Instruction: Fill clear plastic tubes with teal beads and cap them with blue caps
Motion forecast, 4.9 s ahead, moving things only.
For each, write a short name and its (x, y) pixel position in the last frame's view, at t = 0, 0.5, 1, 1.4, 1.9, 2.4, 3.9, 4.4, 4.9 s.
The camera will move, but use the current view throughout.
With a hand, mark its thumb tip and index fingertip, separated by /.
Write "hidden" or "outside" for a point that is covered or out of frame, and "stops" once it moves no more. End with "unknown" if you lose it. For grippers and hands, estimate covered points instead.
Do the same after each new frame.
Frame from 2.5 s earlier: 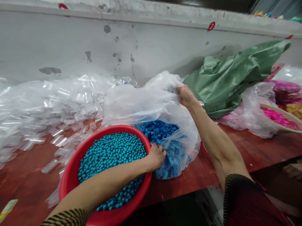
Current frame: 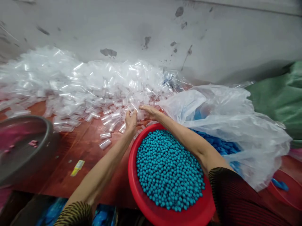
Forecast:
handful of clear plastic tubes: (136, 109) (151, 134) (155, 140) (151, 140) stops
handful of blue caps: hidden hidden hidden hidden hidden hidden (208, 128) (194, 136) (183, 142)
left hand: (137, 111)/(136, 111) (155, 146)/(155, 140) (161, 165)/(160, 159) (167, 177)/(165, 167) (165, 174)/(164, 168) (186, 162)/(180, 155) (203, 118)/(199, 117) (189, 134)/(188, 132) (182, 146)/(181, 139)

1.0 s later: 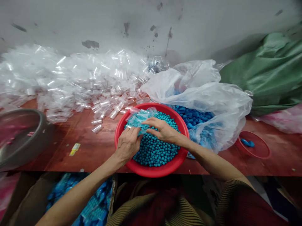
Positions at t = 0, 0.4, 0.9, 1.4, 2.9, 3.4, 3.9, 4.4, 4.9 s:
handful of blue caps: hidden hidden hidden hidden (184, 103) (170, 110) (162, 117) (167, 118) (167, 118)
left hand: (141, 134)/(141, 132) (145, 142)/(145, 136) (147, 143)/(147, 139) (162, 129)/(160, 127) (180, 94)/(178, 95) (167, 109)/(168, 109) (157, 116)/(158, 112) (140, 155)/(139, 152) (159, 142)/(156, 141)
right hand: (147, 128)/(140, 124) (152, 145)/(149, 141) (177, 123)/(173, 121) (197, 106)/(197, 101) (189, 93)/(183, 94) (170, 108)/(167, 107) (166, 120)/(160, 110) (165, 136)/(158, 132) (170, 126)/(164, 122)

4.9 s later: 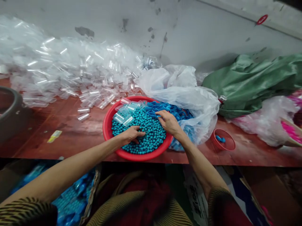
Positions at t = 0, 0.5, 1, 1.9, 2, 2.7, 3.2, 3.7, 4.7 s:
clear plastic tube: (141, 134) (139, 132) (137, 130) (136, 129) (136, 129) (136, 128) (135, 130) (136, 129) (133, 131)
blue cap: hidden hidden (140, 128) (142, 126) (149, 125) (139, 125) (136, 126) (137, 126) (133, 127)
left hand: (147, 133)/(145, 132) (143, 129)/(139, 129) (141, 131)/(137, 130) (139, 128)/(136, 127) (139, 128)/(136, 127) (140, 129)/(138, 117) (138, 128)/(138, 122) (140, 129)/(138, 123) (138, 129)/(138, 124)
right hand: (158, 118)/(153, 114) (151, 119)/(150, 116) (147, 129)/(139, 124) (148, 128)/(142, 125) (151, 127)/(146, 125) (144, 127)/(141, 126) (140, 130)/(137, 132) (146, 123)/(143, 112) (128, 141)/(133, 116)

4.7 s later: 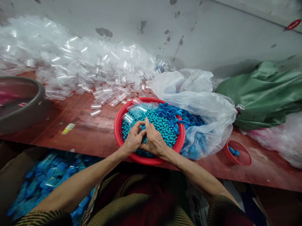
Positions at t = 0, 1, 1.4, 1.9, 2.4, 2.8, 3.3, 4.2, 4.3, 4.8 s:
clear plastic tube: (143, 131) (130, 137) hidden hidden hidden hidden hidden hidden hidden hidden
blue cap: (143, 127) (133, 136) hidden hidden hidden hidden hidden hidden hidden hidden
clear plastic tube: hidden hidden hidden (128, 125) (145, 128) (150, 126) (148, 125) (147, 126) stops
blue cap: hidden hidden hidden hidden hidden hidden (154, 115) (149, 122) (148, 122) (146, 124)
left hand: (148, 130)/(148, 125) (132, 139)/(134, 132) (86, 145)/(89, 137) (132, 128)/(130, 121) (147, 131)/(146, 129) (157, 125)/(156, 126) (154, 124)/(153, 122) (153, 125)/(150, 120) (153, 125)/(150, 119) (150, 125)/(149, 120)
right hand: (137, 141)/(145, 116) (137, 150)/(136, 127) (145, 138)/(142, 129) (136, 128)/(135, 126) (161, 114)/(159, 115) (156, 115)/(156, 113) (155, 117)/(152, 111) (154, 123)/(149, 121) (154, 123)/(149, 122) (153, 127)/(148, 125)

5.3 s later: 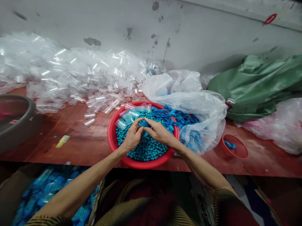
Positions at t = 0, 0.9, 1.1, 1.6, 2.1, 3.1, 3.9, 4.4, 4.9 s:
clear plastic tube: (142, 127) (143, 131) (141, 131) (99, 132) (106, 119) stops
blue cap: (143, 124) (144, 127) (143, 128) (102, 129) (108, 116) stops
clear plastic tube: hidden hidden hidden hidden (131, 117) (149, 128) (145, 130) (144, 127) (144, 127)
left hand: (145, 127)/(145, 119) (148, 131)/(147, 125) (144, 131)/(144, 124) (98, 126)/(98, 121) (135, 120)/(134, 117) (149, 132)/(151, 130) (147, 130)/(146, 127) (147, 128)/(146, 125) (144, 126)/(144, 125)
right hand: (144, 129)/(141, 118) (137, 144)/(141, 120) (140, 151)/(145, 120) (144, 140)/(140, 131) (154, 130)/(150, 125) (170, 134)/(169, 129) (163, 128)/(160, 129) (149, 125)/(144, 122) (151, 126)/(148, 122)

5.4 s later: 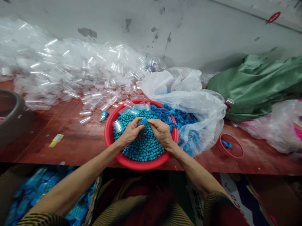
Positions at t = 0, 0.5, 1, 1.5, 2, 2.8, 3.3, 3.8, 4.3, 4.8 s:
right hand: (150, 125)/(145, 122) (150, 124)/(145, 122) (149, 126)/(145, 125) (148, 128)/(145, 127) (149, 129)/(146, 127) (148, 129)/(143, 129) (148, 129)/(144, 132) (150, 122)/(149, 118) (147, 130)/(142, 125) (150, 123)/(148, 116)

